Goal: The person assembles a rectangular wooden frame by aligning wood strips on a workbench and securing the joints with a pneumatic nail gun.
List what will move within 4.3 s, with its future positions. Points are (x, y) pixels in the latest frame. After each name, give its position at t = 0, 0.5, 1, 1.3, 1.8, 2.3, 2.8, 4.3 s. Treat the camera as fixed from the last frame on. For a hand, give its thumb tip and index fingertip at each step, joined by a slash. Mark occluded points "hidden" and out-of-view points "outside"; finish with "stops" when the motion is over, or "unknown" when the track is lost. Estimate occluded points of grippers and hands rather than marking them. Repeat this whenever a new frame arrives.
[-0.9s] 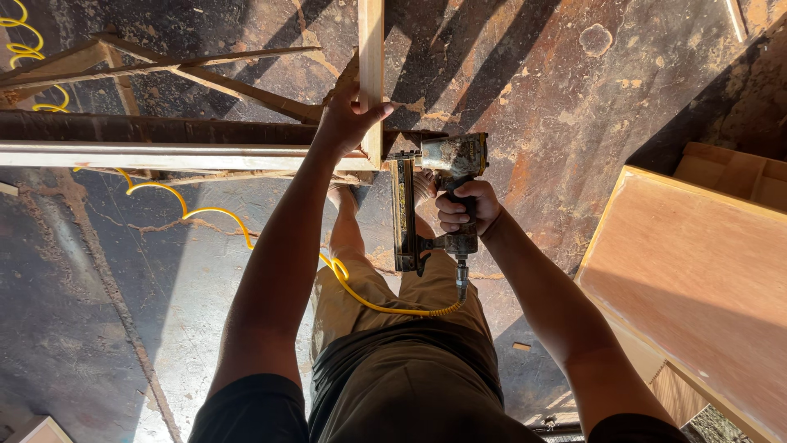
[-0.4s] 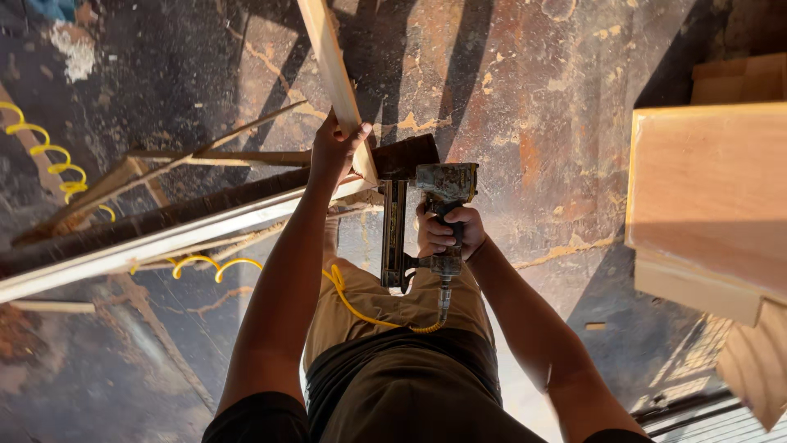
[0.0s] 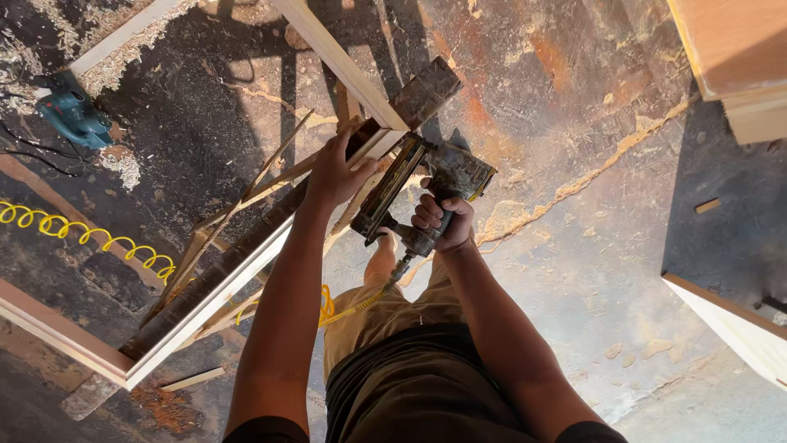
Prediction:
pneumatic nail gun: (433, 191) (420, 201) (413, 201) (413, 201) (412, 201) (416, 199) (414, 200) outside
yellow coiled air hose: (129, 250) (129, 250) (129, 250) (129, 250) (129, 250) (129, 250) (129, 250) outside
left hand: (373, 159)/(345, 116) (369, 172)/(359, 129) (370, 172)/(358, 135) (370, 171)/(359, 133) (370, 172)/(358, 134) (372, 171)/(356, 133) (364, 170)/(361, 131) outside
right hand: (448, 202)/(427, 182) (431, 217)/(413, 195) (425, 217)/(409, 199) (424, 216)/(406, 193) (424, 216)/(407, 196) (430, 210)/(413, 195) (436, 205)/(420, 193) outside

